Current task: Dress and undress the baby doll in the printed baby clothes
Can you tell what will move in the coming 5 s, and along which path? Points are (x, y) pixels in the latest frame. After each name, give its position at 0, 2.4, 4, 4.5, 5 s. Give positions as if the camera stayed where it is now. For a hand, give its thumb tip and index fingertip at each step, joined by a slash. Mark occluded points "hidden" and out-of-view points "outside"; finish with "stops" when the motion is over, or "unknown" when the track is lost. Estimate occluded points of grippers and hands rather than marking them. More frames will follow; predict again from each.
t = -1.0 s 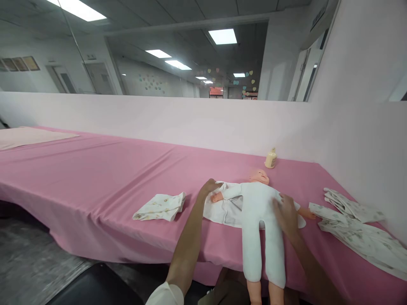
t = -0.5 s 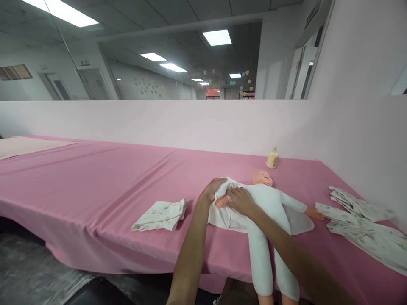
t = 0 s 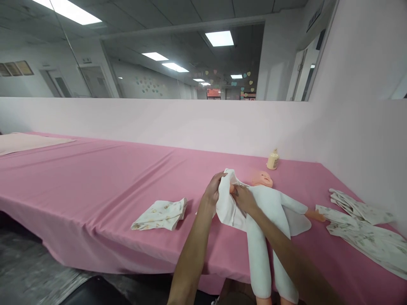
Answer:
printed long-sleeved baby shirt: (233, 206) (250, 199) (290, 215) (288, 216) (284, 217)
left hand: (230, 176)/(227, 179) (296, 209)/(300, 201) (289, 198)/(292, 192) (290, 202)/(288, 195) (288, 200)/(286, 194)

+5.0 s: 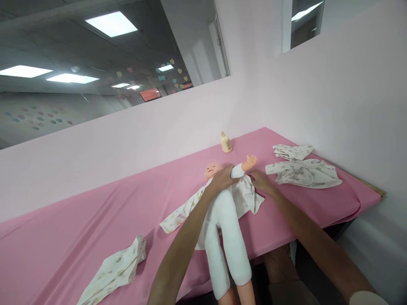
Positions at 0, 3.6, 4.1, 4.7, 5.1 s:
left hand: (238, 180)/(236, 174) (255, 174)/(249, 182) (253, 176)/(249, 179) (247, 182)/(246, 177) (240, 185)/(240, 183)

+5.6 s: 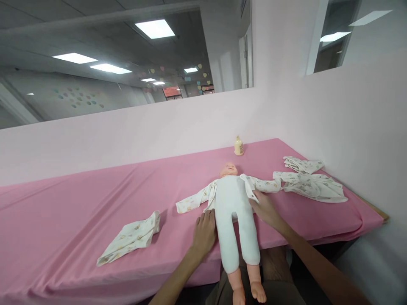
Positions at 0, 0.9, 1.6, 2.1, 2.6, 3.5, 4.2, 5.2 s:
printed long-sleeved baby shirt: (245, 188) (236, 195) (236, 200) (237, 198) (237, 198) (238, 194) (232, 194) (231, 194)
left hand: (209, 222)/(215, 214) (216, 200)/(218, 200) (211, 190)/(212, 189) (211, 192)/(213, 193) (209, 182)/(210, 184) (221, 178)/(223, 176) (224, 181)/(225, 182) (226, 183)/(227, 183)
right hand: (250, 200)/(247, 199) (241, 216)/(235, 216) (233, 187)/(233, 185) (236, 185)/(235, 185) (234, 182)/(237, 183) (235, 173)/(239, 176) (230, 177)/(229, 180) (230, 179)/(227, 180)

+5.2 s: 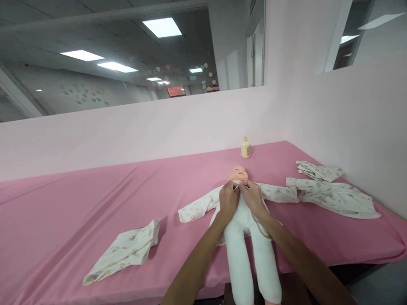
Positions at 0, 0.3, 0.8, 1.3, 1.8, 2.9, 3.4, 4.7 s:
left hand: (235, 188)/(237, 189) (237, 187)/(238, 189) (238, 187)/(240, 187) (237, 185)/(236, 189) (236, 186)/(235, 188) (235, 199)/(238, 199) (236, 202)/(239, 205) (236, 198)/(236, 207)
right hand: (240, 185)/(237, 185) (240, 186)/(235, 185) (238, 187)/(232, 188) (239, 190)/(232, 185) (239, 190)/(234, 185) (250, 199)/(246, 201) (244, 199)/(241, 199) (243, 207)/(239, 196)

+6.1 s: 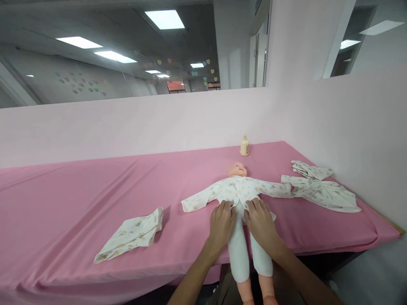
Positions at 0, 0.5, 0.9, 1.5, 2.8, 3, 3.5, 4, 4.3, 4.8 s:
printed long-sleeved baby shirt: (240, 192) (241, 193) (241, 194) (241, 196) (242, 195) (241, 195) (241, 198) (243, 198) (242, 201) (241, 201)
left hand: (229, 211)/(233, 213) (236, 209)/(238, 211) (241, 209)/(242, 214) (241, 212)/(242, 214) (243, 203)/(241, 211) (241, 204)/(241, 207) (234, 229)/(238, 230) (242, 228)/(246, 235) (227, 216)/(226, 212) (225, 208)/(225, 202)
right hand: (250, 210)/(246, 212) (253, 210)/(248, 215) (249, 210)/(245, 214) (249, 214)/(243, 211) (248, 216)/(240, 205) (247, 217)/(238, 205) (254, 230)/(248, 221) (249, 221)/(241, 221) (265, 217)/(260, 215) (268, 227)/(261, 210)

